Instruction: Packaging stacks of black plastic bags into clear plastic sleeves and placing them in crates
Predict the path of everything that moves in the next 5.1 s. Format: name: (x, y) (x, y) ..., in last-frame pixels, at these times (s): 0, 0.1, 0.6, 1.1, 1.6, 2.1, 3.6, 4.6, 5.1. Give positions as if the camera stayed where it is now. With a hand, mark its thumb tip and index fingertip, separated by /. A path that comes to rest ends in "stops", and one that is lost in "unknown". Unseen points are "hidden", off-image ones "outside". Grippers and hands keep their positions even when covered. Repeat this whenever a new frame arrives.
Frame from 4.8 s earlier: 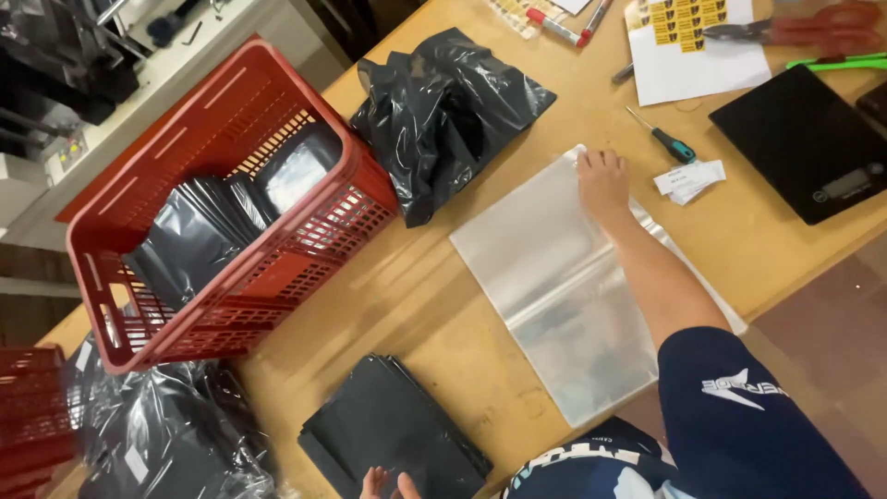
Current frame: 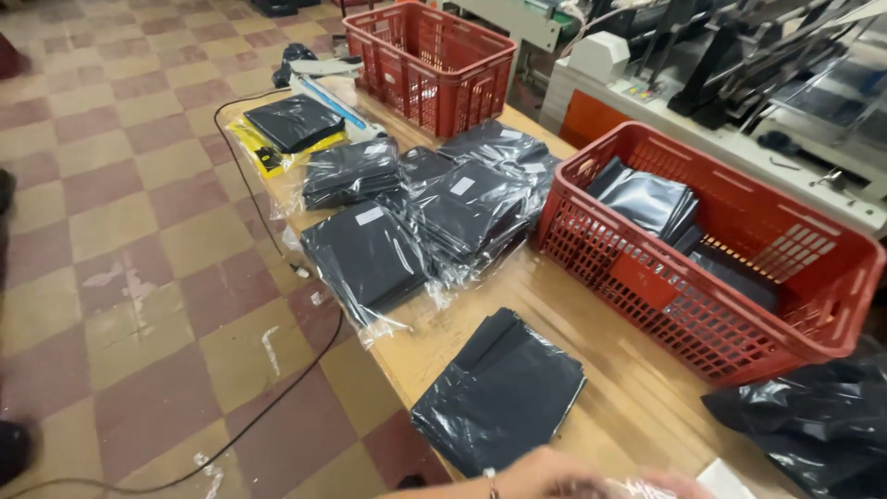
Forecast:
stack of black plastic bags: (499, 392) (499, 392) (499, 392) (499, 392) (499, 392) (499, 392) (499, 392) (499, 392) (524, 368)
clear plastic sleeve: (631, 488) (622, 483) (521, 334) (527, 354) (528, 347) (527, 355) (540, 349) (570, 308) (568, 325)
left hand: (592, 495)/outside (587, 471)/(596, 471) (544, 371)/(555, 354) (473, 401)/(486, 390) (500, 400)/(493, 398) (486, 404)/(483, 401) (462, 326)/(453, 321) (492, 319)/(490, 318) (496, 319)/(493, 310)
right hand: (687, 496)/(676, 457) (631, 472)/(635, 454) (573, 385)/(572, 384) (585, 394)/(585, 397) (520, 421)/(517, 414) (518, 429)/(535, 436) (587, 438)/(597, 444) (584, 391)/(584, 383) (575, 396)/(568, 394)

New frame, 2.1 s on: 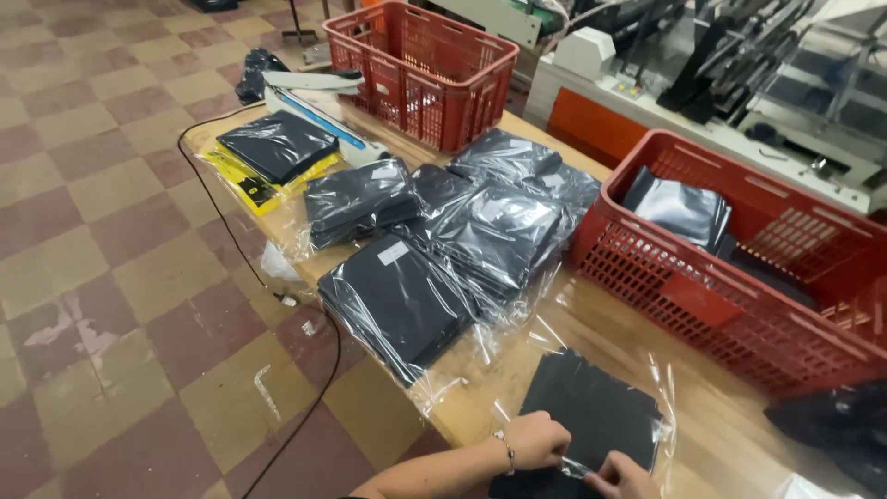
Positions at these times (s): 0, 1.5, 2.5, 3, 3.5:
stack of black plastic bags: (593, 420) (593, 420) (593, 420) (611, 422) (608, 436)
clear plastic sleeve: (589, 395) (612, 393) (611, 330) (612, 349) (611, 364)
left hand: (562, 459)/(557, 456) (529, 380)/(520, 377) (537, 354)/(534, 353) (543, 354)/(535, 343) (547, 386)/(539, 397)
right hand: (587, 474)/(609, 482) (672, 483)/(685, 489) (633, 414)/(629, 404) (628, 423)/(619, 420) (636, 439)/(628, 442)

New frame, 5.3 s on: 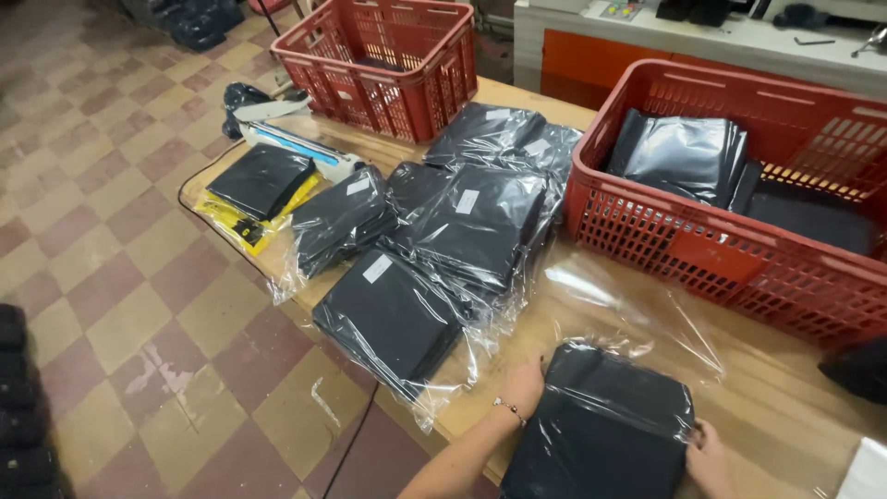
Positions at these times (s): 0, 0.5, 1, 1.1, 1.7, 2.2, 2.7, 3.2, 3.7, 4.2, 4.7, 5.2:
stack of black plastic bags: (604, 426) (593, 438) (601, 433) (597, 439) (596, 445) (598, 436) (663, 421) (668, 389) (656, 406) (656, 406) (656, 406) (649, 403)
clear plastic sleeve: (626, 353) (616, 364) (622, 368) (619, 376) (604, 399) (602, 407) (685, 393) (687, 412) (615, 407) (662, 435) (653, 424) (650, 417)
small white paper label: hidden hidden hidden hidden hidden hidden hidden hidden outside outside outside (634, 497)
left hand: (541, 368)/(542, 362) (561, 360)/(563, 356) (560, 368)/(564, 360) (560, 370)/(562, 363) (519, 431)/(521, 425) (517, 449)/(513, 454) (569, 299)/(559, 335) (587, 451)/(582, 482) outside outside outside outside

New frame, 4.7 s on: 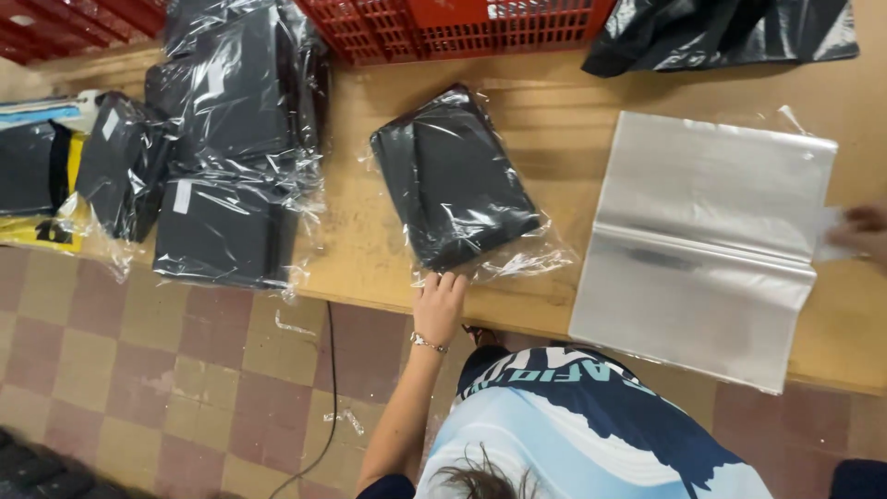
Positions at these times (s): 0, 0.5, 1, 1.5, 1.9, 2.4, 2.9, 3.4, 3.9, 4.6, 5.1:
stack of black plastic bags: (455, 177) (449, 179) (433, 186) (431, 170) (424, 178) (435, 189) (451, 193) (450, 210) (351, 204) outside outside
clear plastic sleeve: (464, 194) (448, 190) (431, 199) (425, 185) (424, 192) (446, 204) (461, 212) (455, 227) (345, 212) outside outside
small white paper label: (827, 233) (471, 257) (435, 186) (434, 183) (434, 183) (434, 183) (445, 189) (444, 196) (355, 187) outside outside
left hand: (465, 291)/(461, 282) (468, 282)/(463, 282) (470, 298)/(465, 295) (465, 297)/(455, 299) (450, 293)/(441, 299) (460, 323)/(452, 326) (463, 319)/(458, 314) (423, 261)/(422, 269) (271, 258)/(292, 248) (170, 252)/(166, 245) (194, 222)/(187, 211)
right hand: (794, 253)/(790, 228) (475, 271)/(464, 242) (446, 174)/(441, 153) (388, 187)/(370, 167) (370, 187)/(362, 173) (433, 308)/(423, 296) (557, 266)/(574, 267) (493, 202)/(496, 212) (433, 248)/(438, 230) outside (201, 68)/(202, 47)

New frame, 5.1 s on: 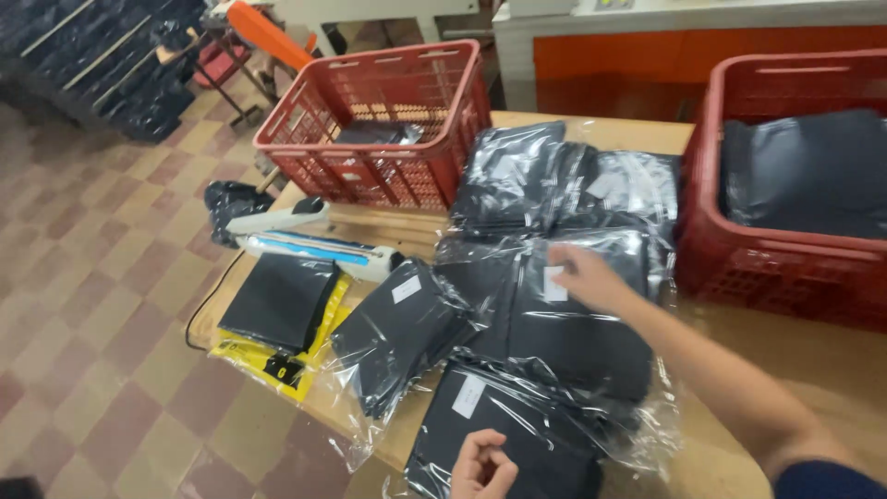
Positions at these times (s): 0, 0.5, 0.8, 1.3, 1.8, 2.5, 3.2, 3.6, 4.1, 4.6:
stack of black plastic bags: (807, 173) (807, 173) (807, 173) (804, 174) (744, 200) (824, 148) outside (854, 466) (842, 484) (856, 491)
left hand: (512, 460)/(501, 438) outside outside (812, 220)/(758, 197) (714, 207)/(676, 221) (807, 149)/(773, 167) outside (782, 487)/(751, 457) outside outside
right hand: (554, 277)/(554, 254) outside outside outside (872, 178)/(878, 212) outside outside outside outside outside

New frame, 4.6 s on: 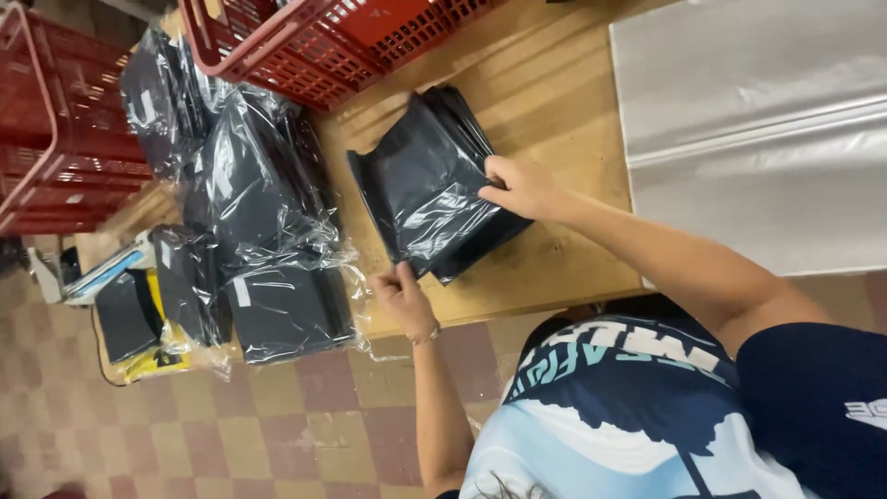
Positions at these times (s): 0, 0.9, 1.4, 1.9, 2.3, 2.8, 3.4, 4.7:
stack of black plastic bags: (432, 184) (434, 185) (429, 183) (430, 186) (434, 182) (424, 182) (421, 187) (396, 246)
left hand: (406, 260)/(405, 272) (428, 268)/(427, 255) (435, 268)/(439, 268) (460, 263)/(448, 242) (450, 252)/(444, 236) (429, 269)/(426, 248) (457, 253)/(443, 227) (455, 291)/(443, 276)
right hand: (485, 189)/(501, 185) (492, 198)/(528, 209) (494, 208)/(509, 196) (473, 204)/(504, 215) (483, 194)/(510, 203) (446, 181)/(455, 166) (467, 174)/(476, 177) (406, 214)/(439, 189)

